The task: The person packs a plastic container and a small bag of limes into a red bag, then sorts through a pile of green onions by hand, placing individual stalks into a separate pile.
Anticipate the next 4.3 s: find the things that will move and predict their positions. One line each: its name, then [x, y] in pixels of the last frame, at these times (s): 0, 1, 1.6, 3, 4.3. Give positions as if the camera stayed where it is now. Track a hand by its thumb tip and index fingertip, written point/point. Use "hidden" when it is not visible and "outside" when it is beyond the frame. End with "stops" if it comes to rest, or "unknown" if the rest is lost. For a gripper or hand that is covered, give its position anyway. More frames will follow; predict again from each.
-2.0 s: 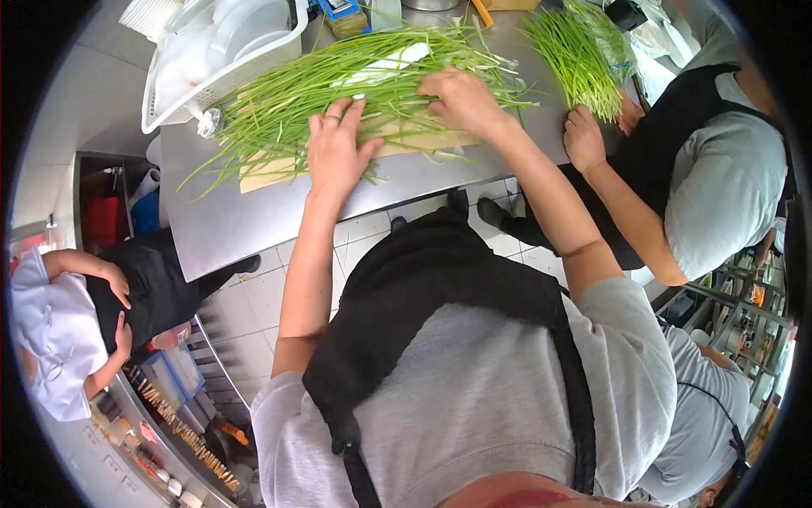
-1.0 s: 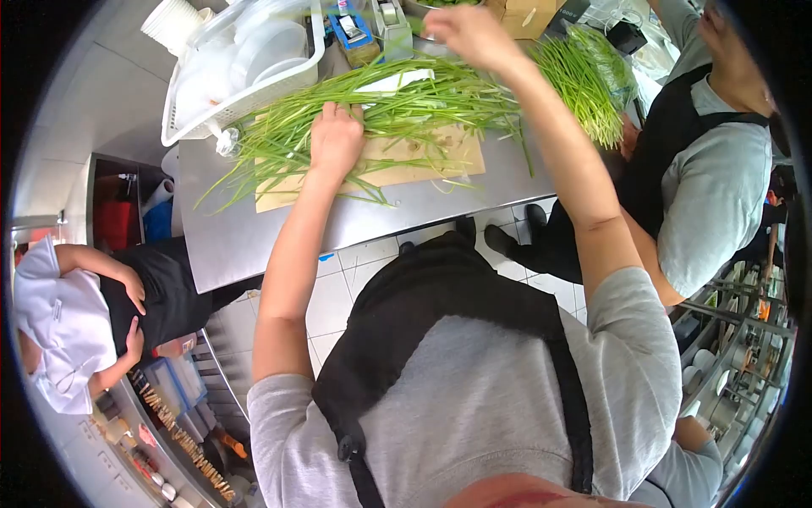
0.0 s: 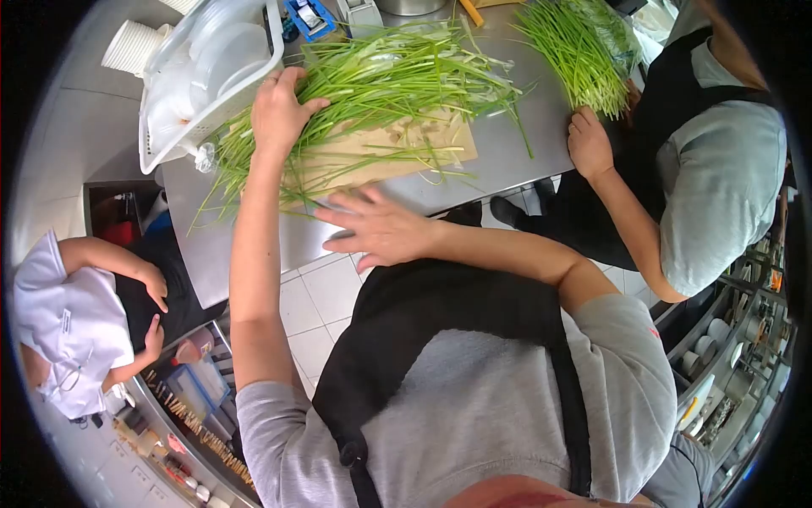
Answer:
large pile of green onions: [374, 86] [376, 69] [369, 91] [350, 99] [350, 99]
left hand: [321, 96]/[301, 73] [314, 83]/[315, 47] [348, 129]/[361, 71] [364, 184]/[360, 149] [417, 100]/[428, 105]
right hand: [361, 252]/[333, 234] [365, 202]/[356, 196] [366, 204]/[358, 199] [412, 83]/[412, 77] [452, 126]/[446, 121]

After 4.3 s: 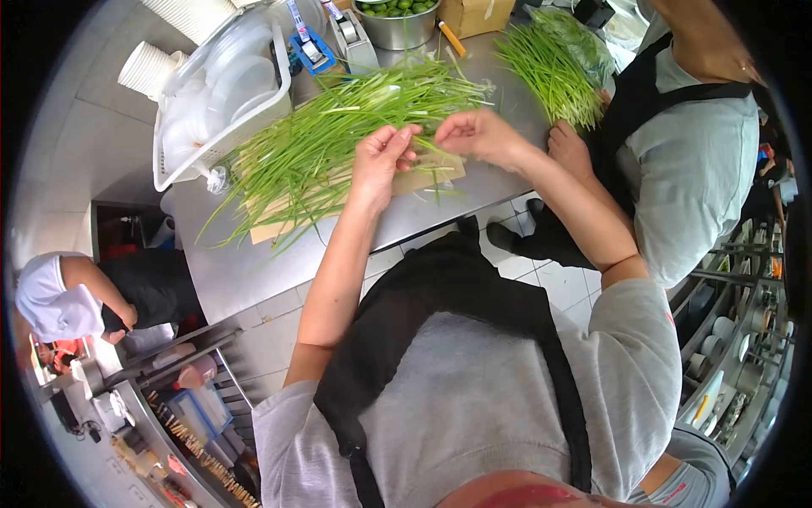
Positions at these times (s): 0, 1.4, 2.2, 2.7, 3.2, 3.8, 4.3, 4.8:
green onion stalk: [412, 137] [416, 130] [321, 193] [305, 231] [296, 240] [296, 252] [307, 178] [311, 159]
left hand: [407, 124]/[417, 128] [410, 139]/[414, 134] [315, 168]/[319, 161] [294, 202]/[307, 209] [295, 217]/[301, 210] [294, 224]/[299, 218] [293, 159]/[310, 139] [307, 152]/[326, 135]
right hand: [438, 145]/[433, 142] [428, 146]/[433, 146] [440, 110]/[430, 85] [429, 140]/[420, 137] [437, 128]/[435, 127] [348, 164]/[344, 162] [367, 147]/[364, 137] [345, 174]/[351, 176]

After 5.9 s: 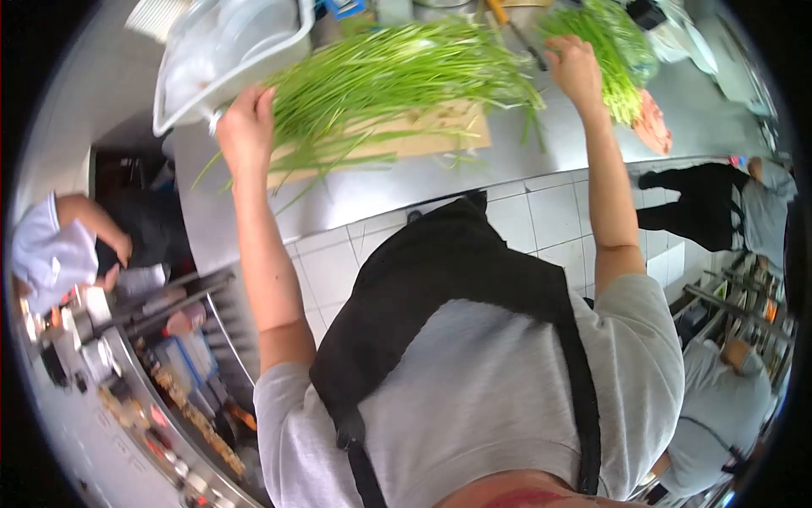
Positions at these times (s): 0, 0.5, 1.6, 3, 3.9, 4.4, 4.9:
green onion stalk: hidden hidden hidden hidden [338, 155] [362, 109] [431, 109]
dark pen: [529, 47] hidden [497, 259] hidden hidden hidden hidden
left hand: [267, 86]/[261, 88] [407, 226]/[415, 218] [464, 252]/[461, 247] [454, 220]/[456, 214] [305, 180]/[297, 155] [289, 161]/[280, 141] [353, 109]/[357, 101]
right hand: [550, 49]/[553, 38] [558, 40]/[559, 25] [540, 272]/[524, 256] [472, 173]/[479, 170] [377, 146]/[373, 138] [443, 77]/[437, 71] [498, 117]/[495, 107]

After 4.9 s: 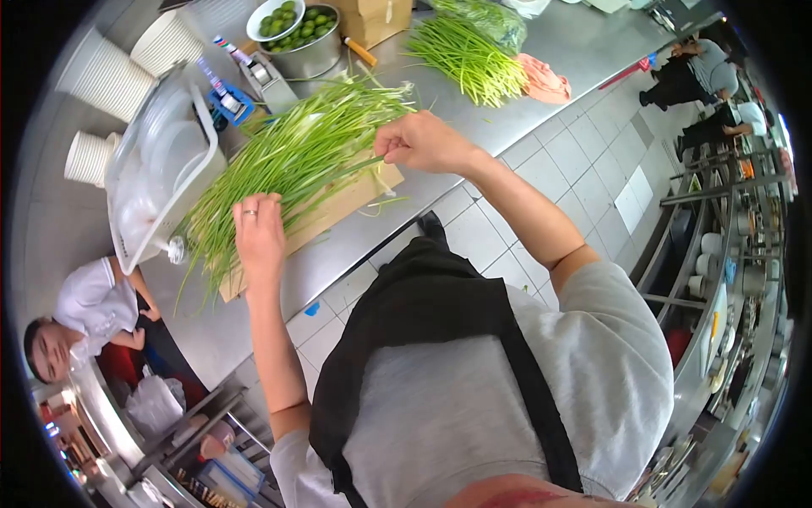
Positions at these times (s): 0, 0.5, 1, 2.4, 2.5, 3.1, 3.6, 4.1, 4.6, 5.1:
large pile of green onions: [304, 155] [304, 155] [304, 155] [288, 133] [287, 132] [298, 155] [293, 136] [294, 153] stops
green onion stalk: [332, 175] [474, 44] hidden hidden hidden hidden hidden hidden hidden hidden
left hand: [273, 203]/[273, 195] [227, 206]/[227, 202] [289, 244]/[282, 232] [239, 185]/[237, 149] [230, 181]/[226, 147] [264, 207]/[254, 170] [234, 184]/[240, 154] [251, 221]/[235, 179] [269, 240]/[264, 226] [282, 222]/[274, 196]
right hand: [390, 154]/[384, 147] [494, 58]/[492, 54] [405, 86]/[404, 78] [319, 137]/[294, 115] [311, 122]/[287, 104] [324, 122]/[299, 100] [334, 118]/[298, 102] [353, 103]/[332, 88] [337, 157]/[323, 161] [316, 153]/[310, 153]

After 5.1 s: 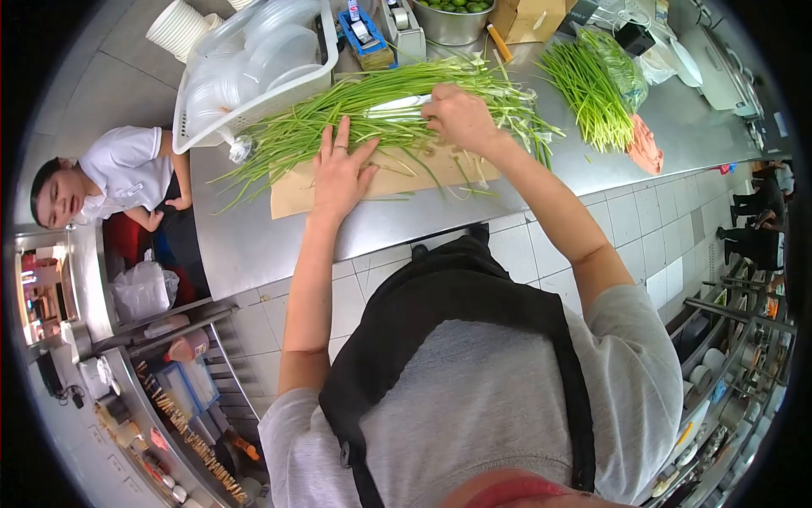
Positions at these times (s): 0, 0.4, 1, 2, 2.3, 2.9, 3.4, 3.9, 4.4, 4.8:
green onion stalk: [400, 109] [441, 33] [430, 66] [493, 129] [606, 91] hidden hidden hidden hidden hidden
left hand: [372, 165]/[376, 136] [369, 164]/[369, 138] [394, 62]/[392, 57] [474, 119]/[474, 119] [352, 120]/[350, 125] [370, 160]/[366, 155] [378, 174]/[374, 158] [414, 133]/[426, 95] [407, 141]/[423, 86] [407, 141]/[423, 86]
right hand: [435, 115]/[429, 113] [483, 45]/[481, 44] [487, 80]/[488, 76] [510, 136]/[511, 134] [614, 115]/[610, 110] [547, 156]/[549, 154] [578, 73]/[581, 70] [506, 89]/[501, 86] [486, 94]/[484, 91] [491, 105]/[494, 105]

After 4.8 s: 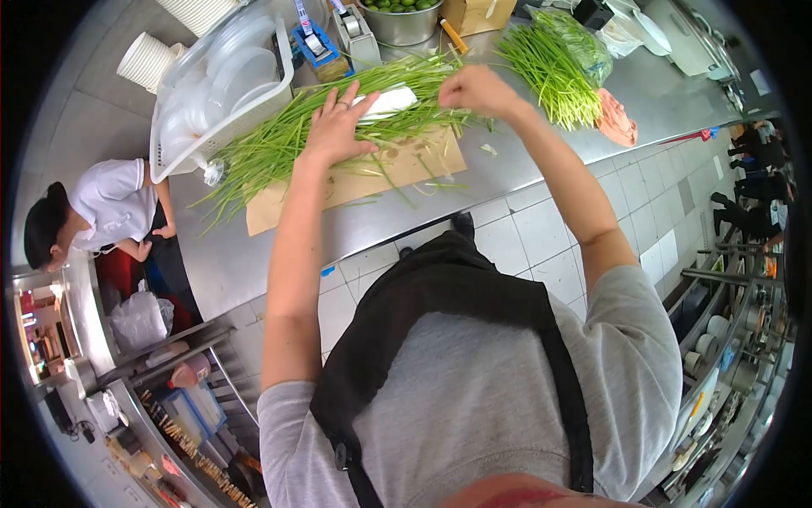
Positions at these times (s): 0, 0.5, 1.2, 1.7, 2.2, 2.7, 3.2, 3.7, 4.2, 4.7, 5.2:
large pile of green onions: [355, 114] [355, 114] [355, 114] [355, 114] [355, 114] [355, 114] [355, 114] [342, 124] [328, 124] [321, 130] [328, 133]
green onion stalk: [419, 102] [414, 59] [389, 118] [391, 132] [390, 122] [415, 126] [569, 54] hidden hidden hidden hidden
left hand: [368, 145]/[377, 89] [387, 70]/[380, 59] [344, 122]/[341, 110] [330, 152]/[329, 144] [362, 129]/[361, 110] [386, 132]/[393, 123] [299, 151]/[302, 132] [319, 214]/[300, 197] [326, 216]/[295, 195] [361, 183]/[345, 147] [365, 183]/[352, 156]
right hand: [446, 98]/[449, 98] [447, 68]/[444, 65] [435, 107]/[434, 103] [452, 105]/[452, 102] [424, 127]/[427, 125] [444, 128]/[441, 129] [571, 67]/[575, 62] [333, 139]/[313, 100] [323, 127]/[304, 98] [370, 102]/[364, 89] [357, 113]/[359, 81]

